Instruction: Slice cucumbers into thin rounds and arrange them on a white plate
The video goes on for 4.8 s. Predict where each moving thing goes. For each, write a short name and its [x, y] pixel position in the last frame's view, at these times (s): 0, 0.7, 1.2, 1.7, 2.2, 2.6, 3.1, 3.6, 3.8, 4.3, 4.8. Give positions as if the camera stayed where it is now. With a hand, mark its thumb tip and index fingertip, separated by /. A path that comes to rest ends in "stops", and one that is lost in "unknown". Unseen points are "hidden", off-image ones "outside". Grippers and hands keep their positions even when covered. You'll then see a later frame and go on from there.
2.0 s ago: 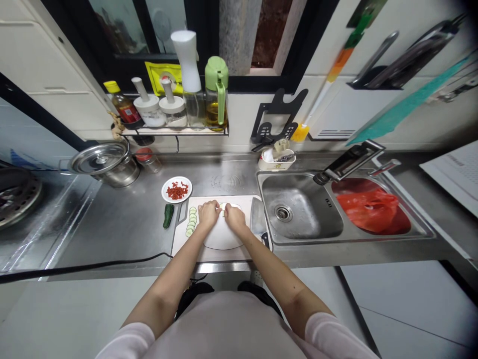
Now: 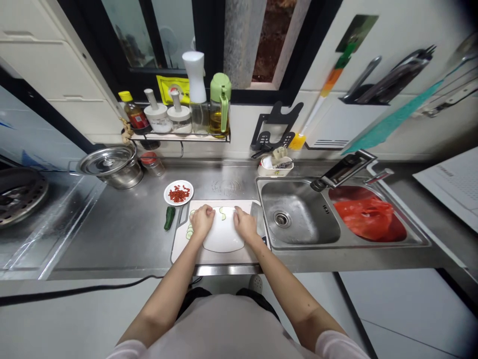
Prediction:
thin cucumber slice: [189, 235] [189, 235] [189, 234] [205, 229] [216, 228] [218, 228] [218, 228] [218, 225] [218, 225] [218, 227] [219, 230]
left hand: [212, 211]/[211, 211] [186, 236]/[182, 238] [189, 237]/[186, 236] [205, 230]/[201, 230] [213, 228]/[211, 228] [213, 221]/[218, 234] [219, 229]/[215, 229] [219, 227]/[214, 221] [218, 226]/[214, 219] [218, 227]/[215, 219] [219, 229]/[214, 227]
right hand: [236, 215]/[235, 208] [254, 228]/[251, 224] [251, 233]/[248, 229] [231, 230]/[228, 225] [220, 226]/[218, 227] [222, 226]/[221, 227] stops

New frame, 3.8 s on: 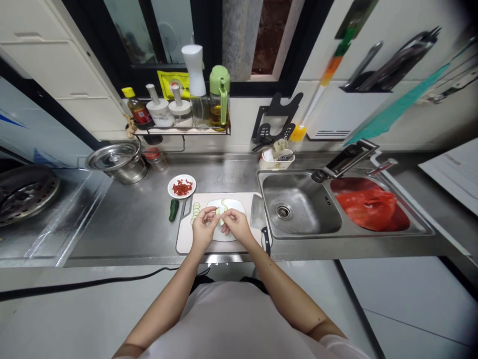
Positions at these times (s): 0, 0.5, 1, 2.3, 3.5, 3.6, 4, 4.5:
thin cucumber slice: [220, 214] [220, 216] [221, 220] [224, 203] stops
left hand: [220, 215]/[216, 208] [220, 216]/[217, 208] [221, 218]/[216, 217] [220, 207]/[220, 205] [222, 204]/[221, 204] stops
right hand: [221, 215]/[223, 218] [221, 216]/[222, 218] [223, 217]/[225, 219] [229, 201]/[226, 203] [228, 200]/[228, 200] [230, 199]/[230, 199] stops

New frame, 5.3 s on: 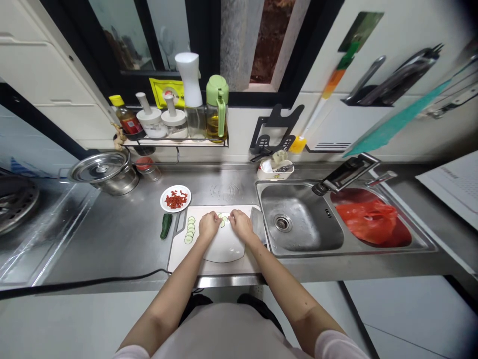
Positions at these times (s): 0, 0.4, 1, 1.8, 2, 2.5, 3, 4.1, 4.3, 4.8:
thin cucumber slice: [187, 239] [187, 239] [187, 239] [187, 239] [187, 239] [187, 239] [185, 242] [212, 238] [214, 239] [221, 238]
left hand: [220, 218]/[218, 220] [219, 219]/[217, 220] [220, 219]/[218, 220] [199, 240]/[198, 241] [187, 245]/[186, 245] [183, 245]/[180, 243] [186, 242]/[182, 241] [211, 233]/[207, 235] [211, 229]/[215, 240] [221, 235]/[217, 239]
right hand: [230, 216]/[230, 216] [227, 220]/[226, 219] [227, 219]/[226, 218] [241, 237]/[238, 234] [248, 240]/[244, 238] [246, 245]/[243, 242] [246, 246]/[242, 242] [218, 233]/[215, 233] [222, 234]/[217, 231] [226, 237]/[221, 233]

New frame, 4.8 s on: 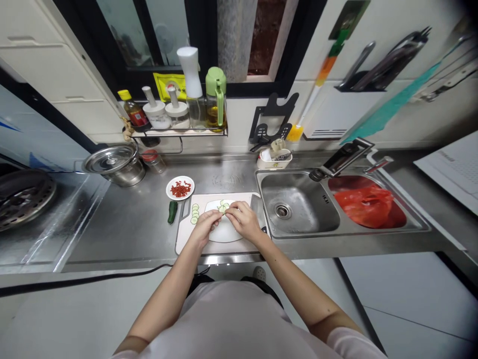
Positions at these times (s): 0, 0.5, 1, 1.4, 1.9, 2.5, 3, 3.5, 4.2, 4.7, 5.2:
thin cucumber slice: [223, 212] [226, 215] [231, 216] [235, 218] [238, 218] stops
left hand: [224, 212]/[221, 218] [226, 212]/[224, 215] [231, 212]/[228, 213] [236, 214]/[233, 215] [239, 217]/[235, 219] [236, 217]/[235, 215] [236, 216]/[236, 213] [236, 216]/[237, 213] [235, 215]/[235, 212] [236, 217]/[236, 214] [231, 218]/[231, 216]
right hand: [228, 214]/[223, 212] [229, 213]/[228, 216] [234, 213]/[233, 216] [239, 216]/[237, 218] [241, 219]/[240, 221] [241, 222]/[240, 221] [240, 224]/[239, 221] [240, 224]/[239, 220] [243, 221]/[242, 218] [241, 226]/[240, 221] [244, 222]/[243, 218]

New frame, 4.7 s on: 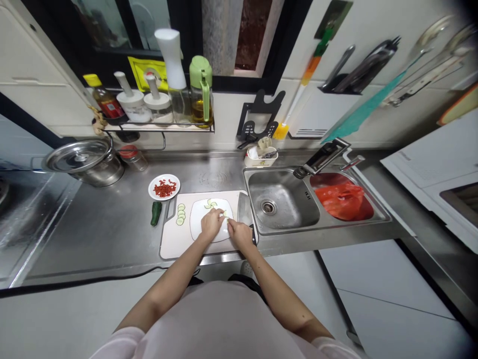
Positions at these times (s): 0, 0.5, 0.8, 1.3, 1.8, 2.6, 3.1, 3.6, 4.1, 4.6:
thin cucumber slice: [180, 221] [180, 221] [180, 221] [180, 221] [178, 220] [209, 216] [208, 215] [208, 215] [208, 216] [209, 220]
left hand: [223, 215]/[223, 213] [218, 217]/[219, 214] [201, 223]/[202, 221] [178, 221]/[174, 220] [180, 220]/[178, 219] [198, 214]/[198, 214] [202, 207]/[210, 222] [208, 213]/[205, 217] stops
right hand: [229, 224]/[228, 219] [231, 221]/[231, 217] [232, 221]/[230, 217] [231, 221]/[228, 217] [232, 222]/[229, 218] [212, 213]/[212, 215] [213, 214]/[210, 214] [213, 215]/[209, 214] [211, 215]/[210, 218] [211, 215]/[212, 221]

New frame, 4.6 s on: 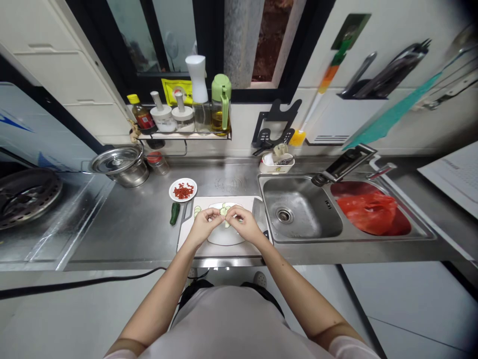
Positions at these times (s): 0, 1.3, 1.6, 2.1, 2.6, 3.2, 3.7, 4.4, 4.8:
thin cucumber slice: [226, 220] [234, 216] [237, 217] [239, 218] [241, 218] stops
left hand: [225, 217]/[223, 217] [233, 218]/[229, 212] [236, 216]/[234, 215] [237, 220]/[237, 220] stops
right hand: [227, 216]/[228, 222] [234, 216]/[235, 215] [241, 214]/[239, 214] [244, 216]/[241, 217] [244, 217]/[242, 218] [243, 217]/[242, 217] [244, 218]/[244, 214] [247, 218]/[247, 217] [247, 218]/[247, 217]

